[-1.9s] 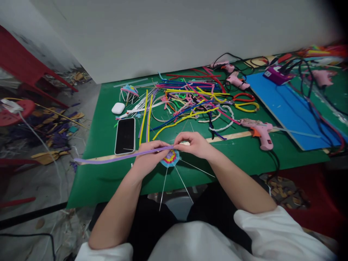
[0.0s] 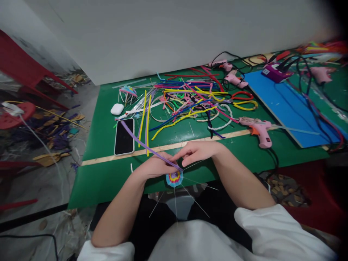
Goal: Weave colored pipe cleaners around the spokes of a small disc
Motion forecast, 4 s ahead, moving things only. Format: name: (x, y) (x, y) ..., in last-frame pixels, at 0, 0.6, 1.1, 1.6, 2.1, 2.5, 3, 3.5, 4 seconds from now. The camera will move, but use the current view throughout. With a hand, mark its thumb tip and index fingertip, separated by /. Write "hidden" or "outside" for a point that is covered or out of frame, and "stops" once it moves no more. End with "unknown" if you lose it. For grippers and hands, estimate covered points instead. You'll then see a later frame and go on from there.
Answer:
multicolored woven disc with white spokes: (175, 176) (173, 182) (169, 162) (170, 160) (170, 157) (171, 159) (168, 156) (164, 151) (174, 151)
long purple pipe cleaner: (148, 149) (187, 134) (194, 130) (202, 136) (211, 131) (211, 132) (211, 139) (218, 146) (214, 130)
left hand: (179, 170)/(181, 171) (179, 176)/(180, 177) (171, 152)/(169, 151) (171, 150)/(169, 151) (168, 149)/(170, 147) (171, 154)/(172, 148) (170, 148)/(168, 145) (166, 143)/(163, 142) (155, 155)/(163, 141)
right hand: (182, 167)/(169, 164) (186, 168)/(182, 168) (180, 141)/(178, 141) (175, 150)/(174, 145) (173, 147)/(175, 145) (172, 147)/(175, 146) (172, 148)/(172, 145) (172, 147)/(169, 141) (175, 140)/(175, 139)

